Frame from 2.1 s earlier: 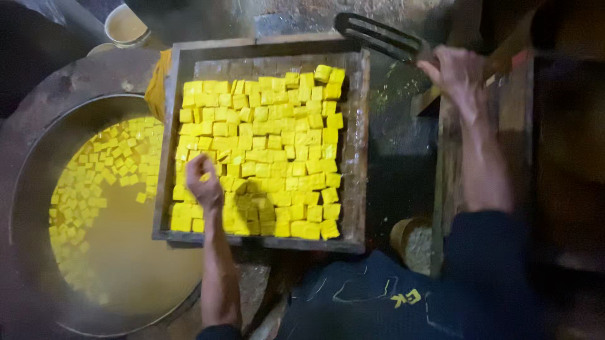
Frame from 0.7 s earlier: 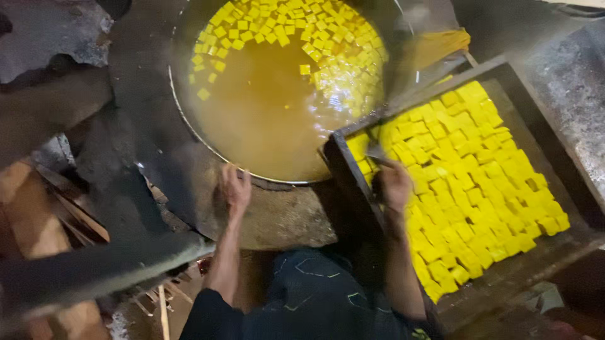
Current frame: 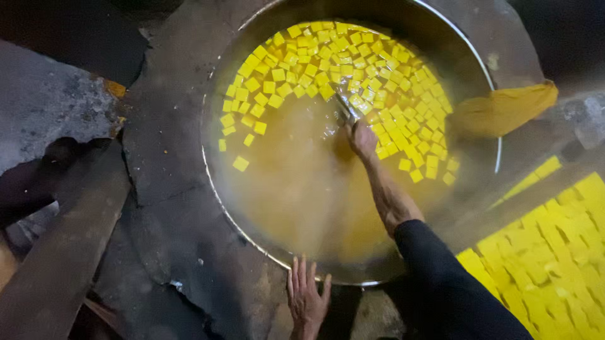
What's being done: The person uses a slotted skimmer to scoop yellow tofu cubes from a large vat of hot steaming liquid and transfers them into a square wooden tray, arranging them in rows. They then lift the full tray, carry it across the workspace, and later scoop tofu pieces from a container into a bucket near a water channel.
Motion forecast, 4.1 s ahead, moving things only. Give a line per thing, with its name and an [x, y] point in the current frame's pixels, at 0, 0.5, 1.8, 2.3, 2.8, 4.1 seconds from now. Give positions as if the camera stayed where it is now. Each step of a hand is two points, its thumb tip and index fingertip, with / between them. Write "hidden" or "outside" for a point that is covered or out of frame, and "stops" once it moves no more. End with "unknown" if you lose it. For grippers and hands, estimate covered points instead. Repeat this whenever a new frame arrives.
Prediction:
slotted metal skimmer: [346, 107] [311, 129] [287, 158] [304, 112] [592, 225] outside
scoopful of yellow tofu cubes: hidden [299, 102] [275, 144] [296, 75] [599, 194] [592, 200]
left hand: [327, 277]/[310, 263] [328, 275]/[311, 259] [321, 277]/[309, 260] [313, 274]/[296, 259] [284, 254]/[273, 237] outside
right hand: [341, 121]/[352, 122] [323, 153]/[326, 159] [282, 162]/[295, 167] [328, 139]/[322, 148] outside/[604, 267] outside

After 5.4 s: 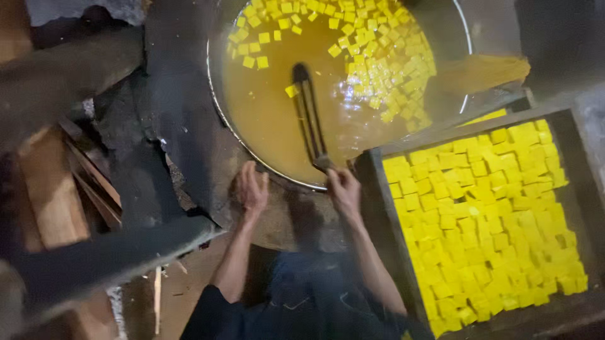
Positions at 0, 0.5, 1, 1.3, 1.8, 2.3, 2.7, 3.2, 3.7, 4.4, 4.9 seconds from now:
slotted metal skimmer: [311, 121] [312, 136] [299, 139] [328, 129] [359, 107] [348, 69] [370, 26] [553, 231] [590, 258] outside [324, 121]
scoopful of yellow tofu cubes: hidden hidden hidden hidden hidden [352, 50] outside [559, 214] [553, 209] hidden hidden
left hand: [266, 172]/[253, 159] [269, 195]/[257, 178] [275, 192]/[264, 174] [278, 175]/[266, 156] [276, 183]/[265, 167] [274, 181]/[264, 166] [262, 172]/[252, 159] [263, 165]/[257, 157] [287, 182]/[283, 177] [277, 175]/[268, 169] [283, 177]/[271, 161]
right hand: [334, 172]/[334, 174] [313, 161]/[310, 169] [311, 177]/[310, 181] [327, 150]/[322, 161] [351, 109]/[359, 121] [343, 77]/[346, 86] [367, 68]/[356, 78] [556, 272]/[550, 274] [574, 274]/[585, 284] [570, 297]/[570, 296] [325, 141]/[319, 154]

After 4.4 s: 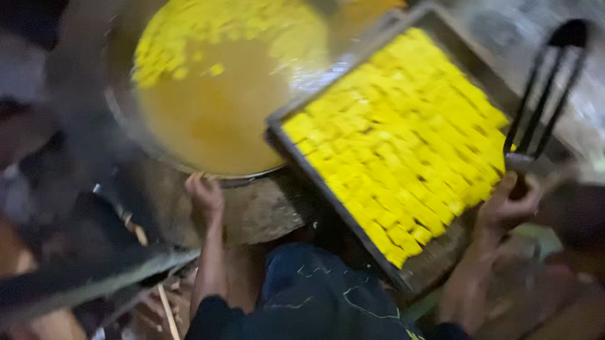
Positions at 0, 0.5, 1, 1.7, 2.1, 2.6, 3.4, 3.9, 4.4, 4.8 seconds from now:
slotted metal skimmer: [541, 104] [236, 109] [271, 77] [274, 27] [412, 91] [565, 188] [594, 317] hidden hidden hidden
scoopful of yellow tofu cubes: hidden hidden hidden outside [419, 49] [569, 160] [549, 176] [528, 153] [522, 156] [522, 156]
left hand: [211, 173]/[202, 171] [223, 175]/[207, 164] [226, 186]/[213, 177] [218, 185]/[207, 176] [186, 177]/[181, 173] [251, 162]/[246, 156] [527, 186]/[544, 172] [541, 172]/[542, 152] [386, 185]/[383, 172] [308, 216]/[292, 206]
right hand: [508, 178]/[510, 177] [244, 126]/[244, 141] [265, 79]/[269, 96] [266, 48]/[274, 56] [425, 144]/[426, 152] [576, 227]/[587, 234] [574, 339]/[571, 338] outside outside [538, 309]/[552, 311]

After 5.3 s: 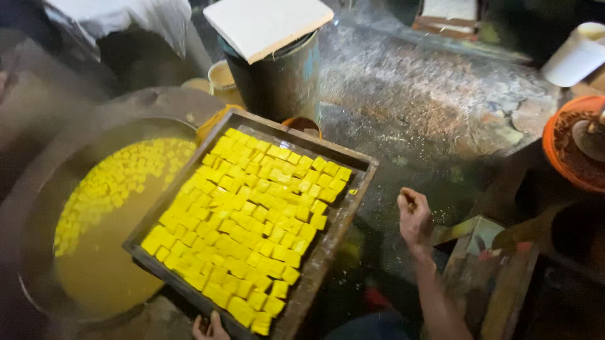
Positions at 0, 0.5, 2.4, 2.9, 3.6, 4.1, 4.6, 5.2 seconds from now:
square wooden tray of yellow tofu: [253, 227] [243, 209] [261, 192] [276, 169] [379, 69] [513, 3] outside outside
left hand: [212, 307]/[195, 311] [212, 317]/[198, 329] unknown
right hand: [402, 198]/[404, 191] [352, 170]/[349, 159] [313, 172]/[313, 157] [334, 149]/[328, 143] [494, 69]/[492, 63] outside outside outside

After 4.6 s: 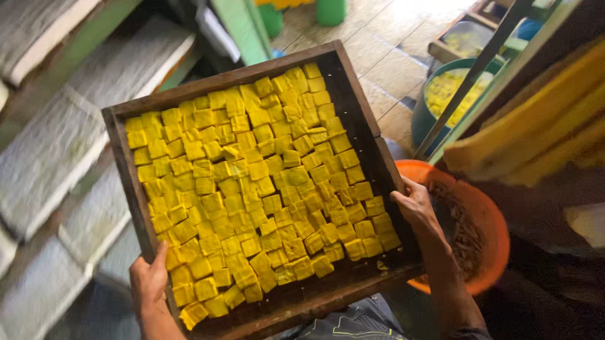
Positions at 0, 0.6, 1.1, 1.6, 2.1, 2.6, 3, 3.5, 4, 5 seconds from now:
square wooden tray of yellow tofu: [263, 194] [339, 54] outside outside outside outside outside outside outside hidden
left hand: [165, 242]/[160, 255] [257, 38]/[252, 44] outside outside outside outside outside outside unknown
right hand: [392, 193]/[389, 174] [426, 101]/[432, 93] [463, 38]/[469, 36] outside outside outside outside outside outside outside

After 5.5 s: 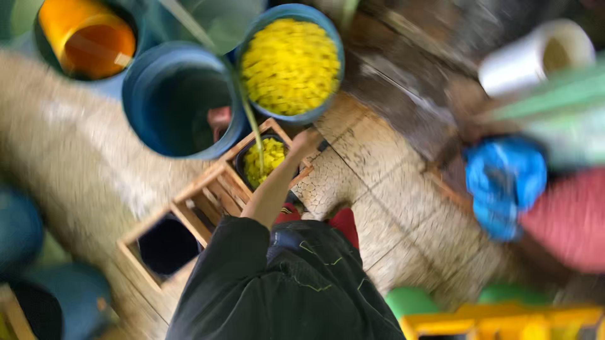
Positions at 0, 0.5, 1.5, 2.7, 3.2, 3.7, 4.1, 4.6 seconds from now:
long pale green hose: [222, 61] [222, 61] [169, 41] outside outside stops
orange plastic bucket: [87, 36] [87, 36] [87, 36] [87, 36] [79, 21] [55, 28] [151, 104] [176, 93]
left hand: [324, 141]/[323, 137] [283, 207]/[280, 216] [240, 131]/[225, 138] [93, 36]/[64, 52] outside outside [107, 34]/[102, 35] [147, 93]/[145, 100]
right hand: [368, 252]/[367, 251] [440, 179]/[440, 185] [351, 54]/[352, 55] outside outside [142, 0]/[151, 38] [181, 59]/[180, 76] [180, 78]/[200, 83]

